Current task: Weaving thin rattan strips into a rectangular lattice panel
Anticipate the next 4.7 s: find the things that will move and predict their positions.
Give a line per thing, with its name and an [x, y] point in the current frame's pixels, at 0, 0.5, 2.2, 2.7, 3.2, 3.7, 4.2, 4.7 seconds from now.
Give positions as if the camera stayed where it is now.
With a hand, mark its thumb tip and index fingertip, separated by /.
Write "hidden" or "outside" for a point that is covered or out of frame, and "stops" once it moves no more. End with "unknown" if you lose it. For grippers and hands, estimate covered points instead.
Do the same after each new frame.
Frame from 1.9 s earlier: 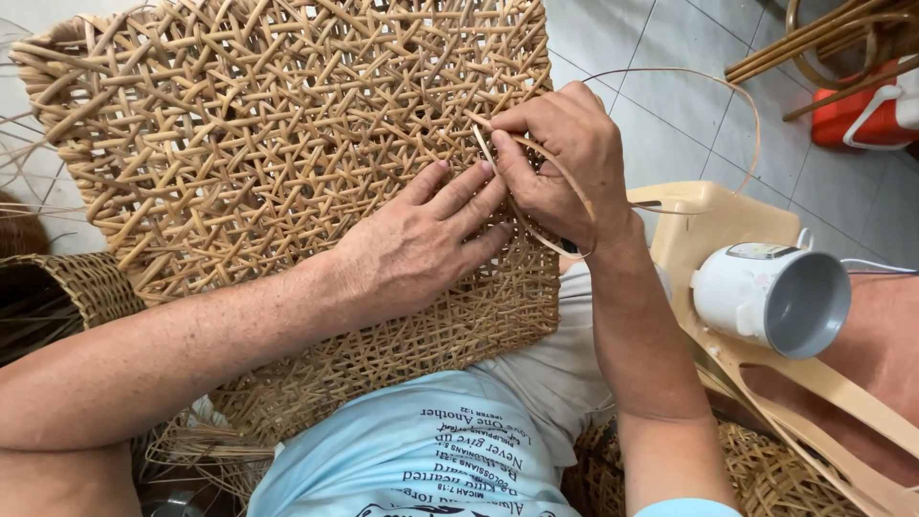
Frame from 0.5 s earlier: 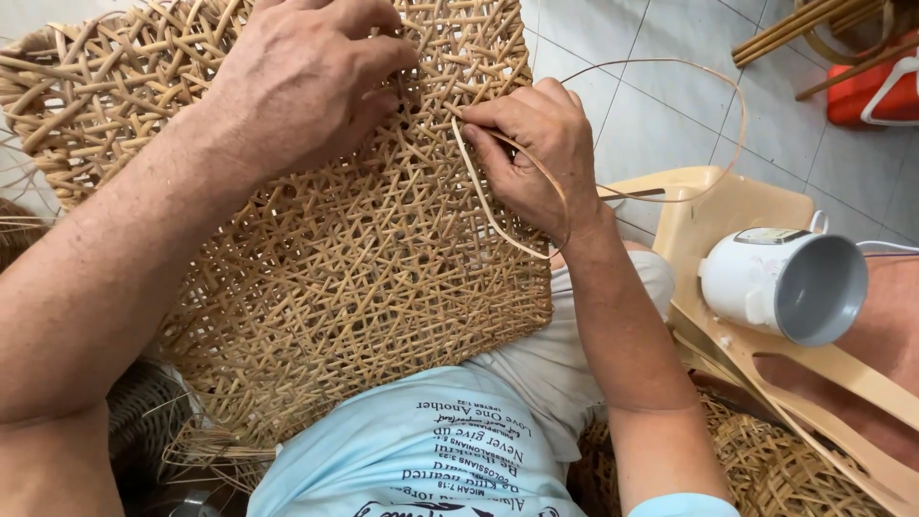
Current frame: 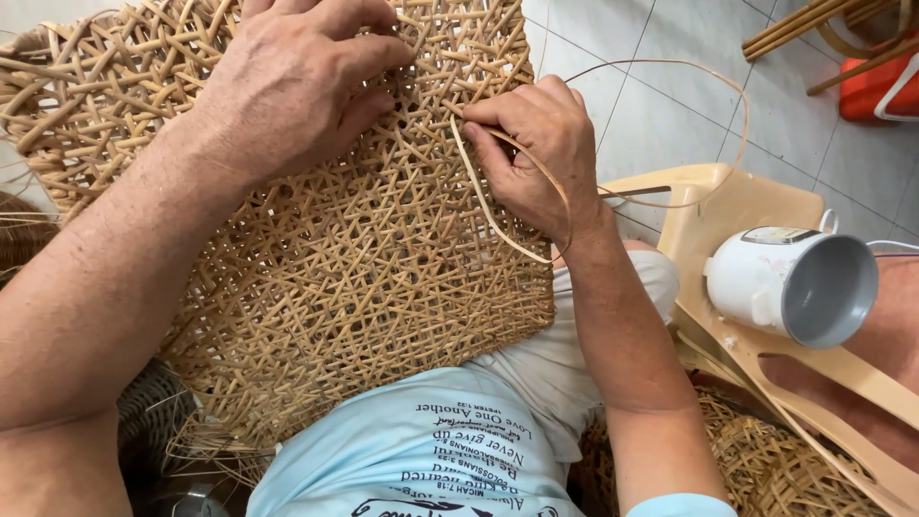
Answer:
woven rattan lattice panel: [316, 201] [311, 205] [303, 191] [301, 143] [294, 149] [309, 174] [314, 196] [328, 193]
long thin rattan strip: [563, 253] [594, 248] [584, 258] [584, 254] [582, 254] [559, 271] [562, 274] [545, 289]
left hand: [386, 98]/[411, 49] [384, 111]/[408, 50] [330, 96]/outside unknown
right hand: [466, 123]/[464, 120] [493, 120]/[490, 130] [516, 103]/[518, 98] [518, 94]/[516, 85] [516, 87]/[518, 83] [510, 105]/[513, 93] [525, 115]/[520, 98] [508, 125]/[506, 107]

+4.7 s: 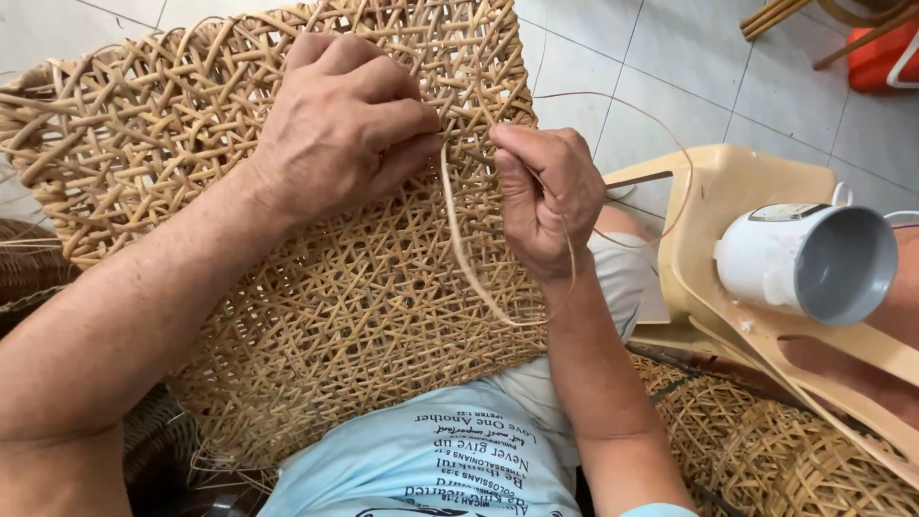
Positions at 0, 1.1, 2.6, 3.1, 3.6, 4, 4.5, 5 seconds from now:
woven rattan lattice panel: [316, 223] [308, 213] [295, 213] stops
long thin rattan strip: [538, 322] [515, 193] [571, 255] [570, 237] [560, 218] [559, 205] [566, 199] [555, 194]
left hand: [448, 149]/[437, 119] [408, 47]/[404, 47] [484, 257]/[478, 246] [468, 267]/[480, 253] stops
right hand: [500, 154]/[497, 136] [519, 139]/[513, 114] [487, 149]/[471, 121] [474, 142]/[464, 131] [455, 122]/[468, 133] [456, 116]/[472, 123] [460, 113]/[470, 123] [450, 107]/[460, 117]

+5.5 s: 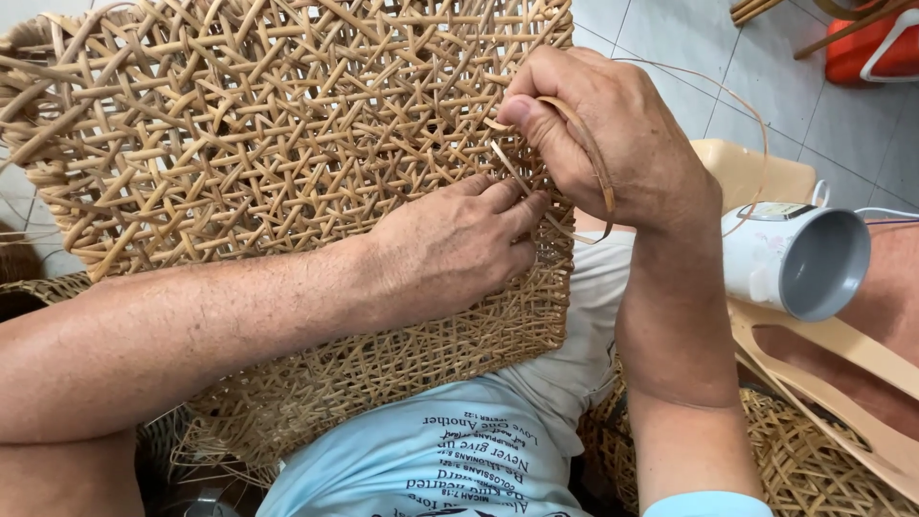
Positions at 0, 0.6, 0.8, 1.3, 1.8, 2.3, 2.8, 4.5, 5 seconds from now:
woven rattan lattice panel: [323, 204] [323, 202] [323, 203] [322, 203] [323, 203] [328, 203] [335, 213] stops
long thin rattan strip: [610, 210] [610, 215] [618, 221] [615, 224] [613, 257] [596, 277] [594, 279] [541, 240] [537, 240]
left hand: [501, 261]/[517, 249] [493, 266]/[525, 245] [500, 260]/[522, 246] [498, 262]/[522, 247] [498, 256]/[514, 246] [471, 282]/[508, 275] [433, 156]/[451, 88] outside/[374, 30] [406, 42]/[399, 4]
right hand: [511, 109]/[524, 121] [512, 112]/[524, 123] [517, 115]/[524, 130] [514, 117]/[523, 130] [517, 158]/[504, 147] [520, 162]/[526, 169] [520, 161]/[524, 173] [487, 135]/[513, 157] [485, 137]/[507, 149]

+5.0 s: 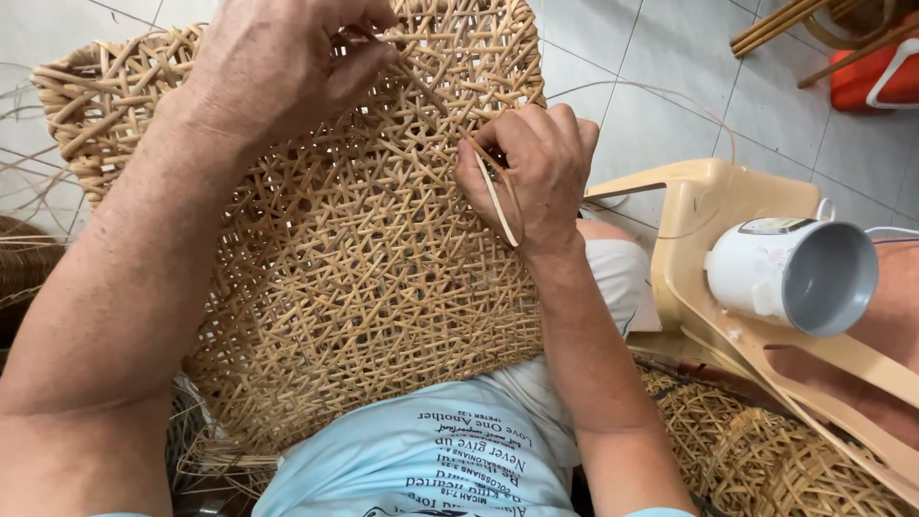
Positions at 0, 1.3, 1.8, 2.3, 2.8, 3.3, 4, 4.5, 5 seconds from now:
long thin rattan strip: [517, 233] [436, 99] [434, 106] [408, 73] [453, 79] [575, 162] [587, 203] [632, 202] [574, 239]
right hand: [465, 137]/[486, 148] [522, 141]/[526, 119] [551, 171]/[562, 157] [550, 165]/[569, 137] [452, 124]/[428, 101] [522, 106]/[504, 72] [516, 68]/[507, 35] [593, 44]/[581, 12] [518, 121]/[508, 99]

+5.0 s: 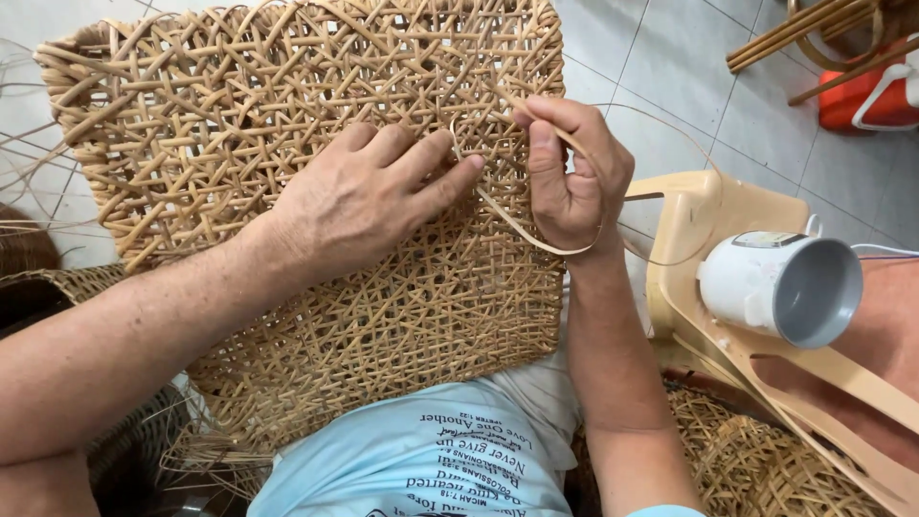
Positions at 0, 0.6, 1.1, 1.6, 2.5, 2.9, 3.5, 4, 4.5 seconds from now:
long thin rattan strip: [589, 244] [571, 238] [563, 235] [560, 222] [522, 228] [512, 231] [509, 239] [496, 183] [461, 113]
left hand: [416, 198]/[475, 159] [424, 202]/[484, 158] [430, 198]/[485, 156] [432, 201]/[489, 159] [409, 199]/[479, 154] [419, 151]/[426, 98] [416, 149]/[433, 90] [417, 160]/[431, 93] [452, 106]/[435, 83]
right hand: [540, 124]/[530, 101] [499, 127]/[493, 116] [490, 127]/[481, 114] [481, 113]/[475, 112] [452, 91]/[458, 100] [461, 101]/[460, 93] [461, 105]/[453, 101] [536, 121]/[548, 82] [560, 169]/[572, 162]

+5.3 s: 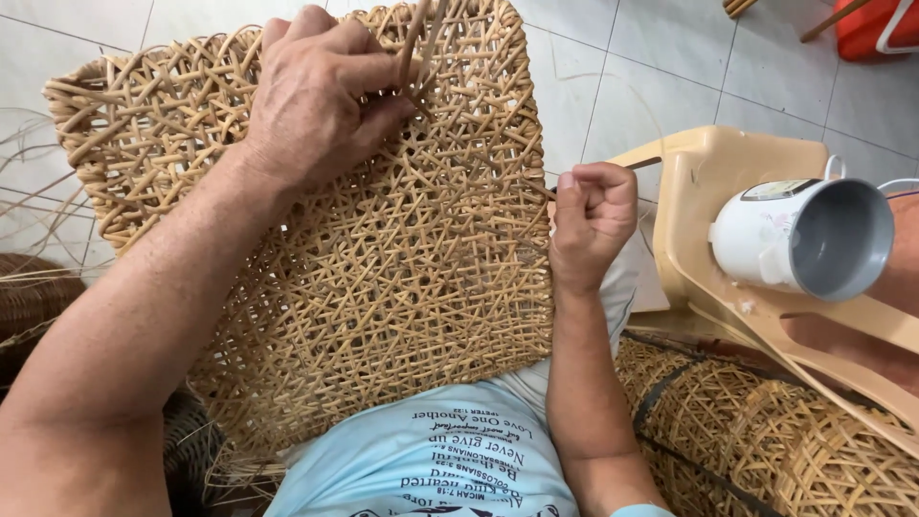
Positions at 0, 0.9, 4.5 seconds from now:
woven rattan lattice panel: [330, 227] [330, 224] [338, 207]
long thin rattan strip: [411, 72] [408, 110] [364, 66]
left hand: [416, 110]/[418, 70] [424, 104]/[414, 93] [344, 134]/[334, 106]
right hand: [566, 175]/[578, 177] [537, 181]/[548, 170] [539, 174]/[563, 132]

